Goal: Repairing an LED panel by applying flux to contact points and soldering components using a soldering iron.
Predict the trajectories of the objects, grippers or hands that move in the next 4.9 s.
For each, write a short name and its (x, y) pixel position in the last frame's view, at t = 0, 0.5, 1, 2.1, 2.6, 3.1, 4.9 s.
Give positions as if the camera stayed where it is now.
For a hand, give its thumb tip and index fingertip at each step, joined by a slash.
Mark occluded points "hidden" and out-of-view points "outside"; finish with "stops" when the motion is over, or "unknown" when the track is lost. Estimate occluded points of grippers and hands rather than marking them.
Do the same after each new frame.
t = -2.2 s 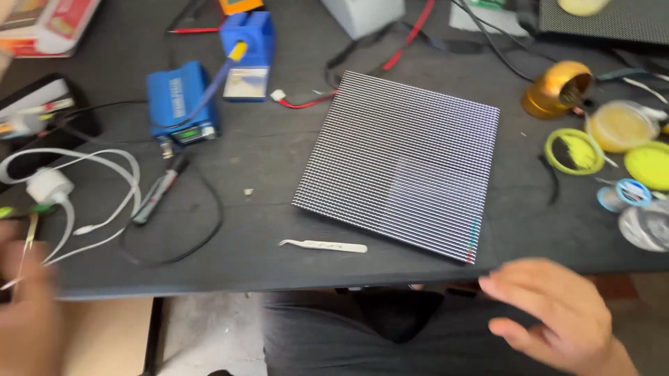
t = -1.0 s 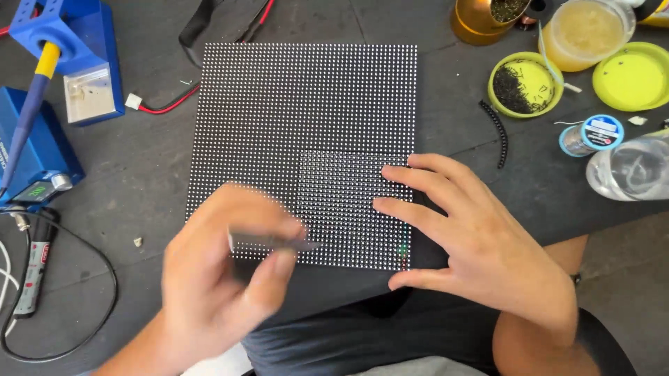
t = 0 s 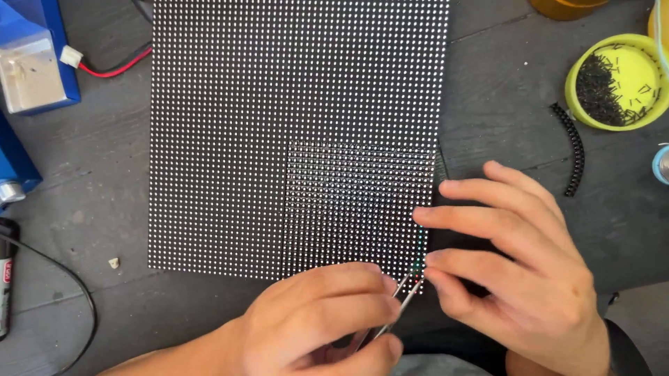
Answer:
curved metal tweezers: (385, 319) (394, 316) (401, 298) (384, 290) (378, 289) (380, 289) hidden
left hand: (400, 337)/(389, 306) (405, 346)/(389, 325) (408, 318)/(400, 316) (386, 305)/(378, 306) (382, 308)/(374, 306) (382, 310)/(374, 305) unknown
right hand: (433, 268)/(431, 267) (406, 304)/(412, 226) (406, 297)/(407, 236) (394, 293)/(399, 240) stops

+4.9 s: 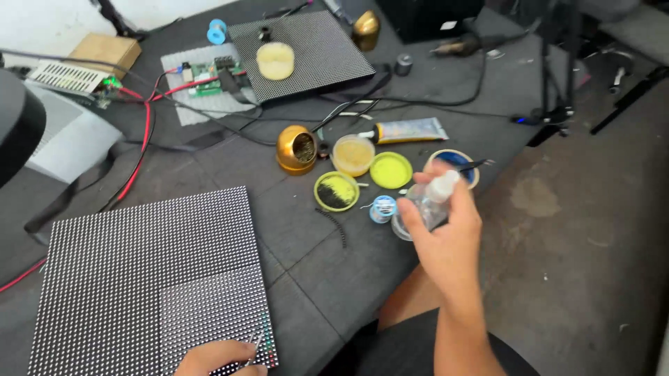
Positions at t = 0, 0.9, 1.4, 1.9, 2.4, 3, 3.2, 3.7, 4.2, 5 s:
curved metal tweezers: hidden hidden hidden (241, 354) outside (227, 335) (232, 338) (266, 351) (261, 371) (262, 354)
clear tub of yellow flux: (353, 155) (353, 155) (353, 155) (338, 206) (294, 288) (273, 305) (284, 295) (273, 284) (273, 284) (272, 297)
clear spray bottle: (422, 205) (476, 106) (477, 116) (477, 116) (477, 116) hidden hidden hidden hidden hidden
right hand: (409, 201)/(446, 166) (460, 104)/(484, 76) (354, 187)/(340, 139) (338, 229)/(349, 181) (265, 326)/(273, 256) (257, 340)/(272, 279) (269, 329)/(278, 274) (279, 333)/(272, 314) (307, 312)/(309, 311) (272, 329)/(275, 271)

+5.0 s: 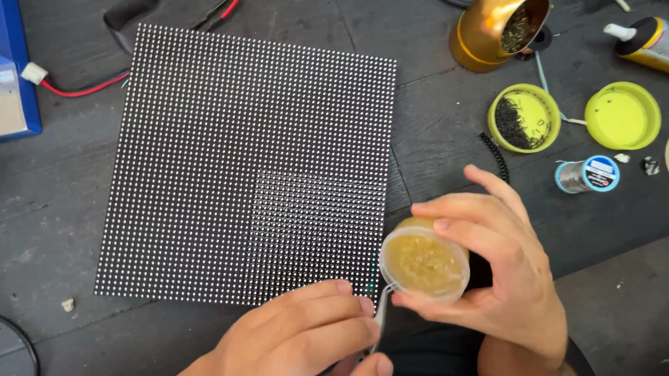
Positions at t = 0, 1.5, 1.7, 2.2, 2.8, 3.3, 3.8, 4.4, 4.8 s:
curved metal tweezers: (378, 326) (384, 343) (384, 333) (369, 311) (377, 323) (368, 324) (364, 321) (370, 345) (378, 355)
clear tub of yellow flux: (423, 263) (410, 256) (410, 256) (425, 253) (416, 281) (406, 285) (410, 269) (412, 251) (412, 251)
left hand: (389, 363)/(376, 324) (396, 364)/(395, 329) (387, 372)/(389, 333) (370, 341)/(362, 326) (372, 354)/(375, 345) (351, 353)/(368, 339) outside/(365, 344) (376, 375)/(382, 357) (394, 375)/(391, 349)
right hand: (393, 291)/(440, 228) (414, 294)/(409, 284) (424, 290)/(419, 282) (394, 295)/(422, 216) (386, 341)/(419, 233) (382, 352)/(411, 241) (385, 321)/(414, 226) (408, 290)/(398, 278) (407, 297)/(400, 284)

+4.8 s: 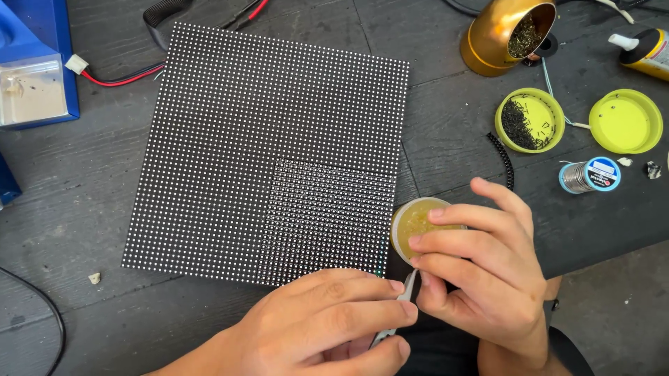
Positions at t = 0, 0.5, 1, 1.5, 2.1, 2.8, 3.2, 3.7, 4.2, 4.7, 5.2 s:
curved metal tweezers: (393, 322) (384, 301) (351, 310) (390, 283) (390, 279) (343, 302) (366, 338) (349, 316) (344, 304) (343, 303) (342, 312)
clear tub of yellow flux: (424, 230) (424, 230) (424, 230) (432, 249) (430, 251) (437, 243) (451, 201) stops
left hand: (407, 342)/(406, 315) (373, 339)/(384, 327) (359, 308)/(371, 300) (374, 327)/(388, 309) (381, 317)/(386, 309) (348, 305)/(352, 305) (348, 370)/(360, 344) (353, 350)/(345, 329) (349, 329)/(340, 318) (348, 324)/(336, 316) (343, 347)/(336, 328)
right hand: (421, 272)/(413, 264) (446, 257)/(437, 257) (406, 299)/(433, 191) (407, 271)/(440, 214) (403, 275)/(437, 214) (406, 282)/(446, 198) (423, 232)/(462, 170) (406, 346)/(429, 356) (380, 334)/(421, 351) (373, 339)/(419, 349) (387, 334)/(420, 353)

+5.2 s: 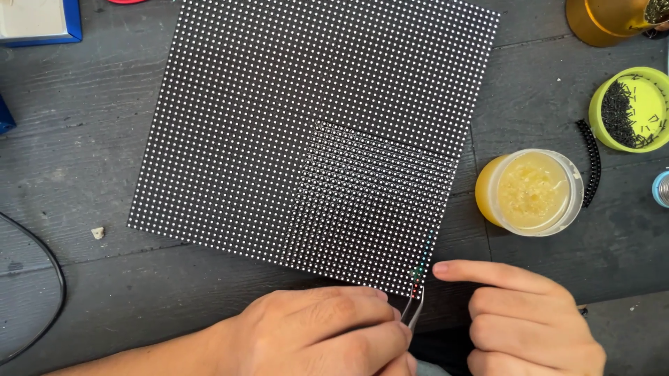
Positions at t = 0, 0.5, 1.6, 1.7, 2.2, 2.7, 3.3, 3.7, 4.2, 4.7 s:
curved metal tweezers: (410, 315) (410, 306) hidden hidden hidden hidden (448, 305) (441, 305) (379, 252) (370, 257)
clear tub of yellow flux: (530, 192) (530, 192) (530, 192) (530, 192) (530, 192) (530, 192) (499, 234) (482, 244) stops
left hand: (411, 361)/(402, 335) (418, 326)/(404, 323) unknown
right hand: (462, 349)/(489, 370) (478, 359)/(487, 365) outside outside outside (525, 286)/(665, 176) (467, 278)/(592, 205) (440, 282)/(549, 222) (435, 290)/(548, 225) (434, 289)/(542, 225)

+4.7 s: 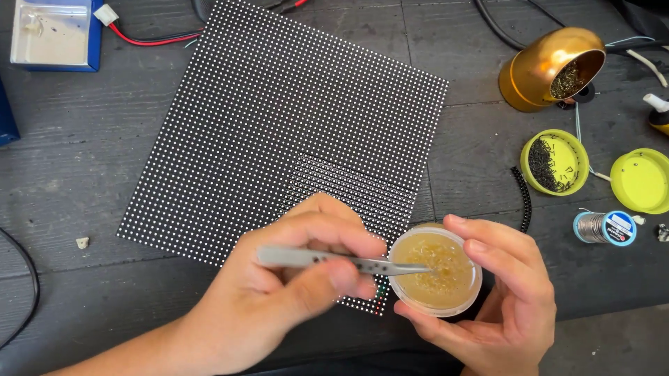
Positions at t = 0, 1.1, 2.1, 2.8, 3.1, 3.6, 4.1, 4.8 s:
curved metal tweezers: (340, 263) (356, 303) (340, 310) (383, 322) (381, 317) (381, 306) (376, 309) (375, 330)
clear tub of yellow flux: (434, 270) (431, 271) (482, 242) (476, 228) stops
left hand: (348, 270)/(375, 251) (366, 303)/(375, 299) (357, 310)/(359, 310) (392, 351)/(353, 361) (391, 343)/(347, 353) (389, 327)/(351, 344) (385, 324)/(353, 344) (392, 364)/(348, 368)
right hand: (395, 305)/(475, 247) (393, 307)/(471, 249) (453, 277)/(527, 220) (453, 249)/(499, 208) (461, 250)/(509, 212) (429, 363)/outside (416, 368)/outside (430, 366)/outside

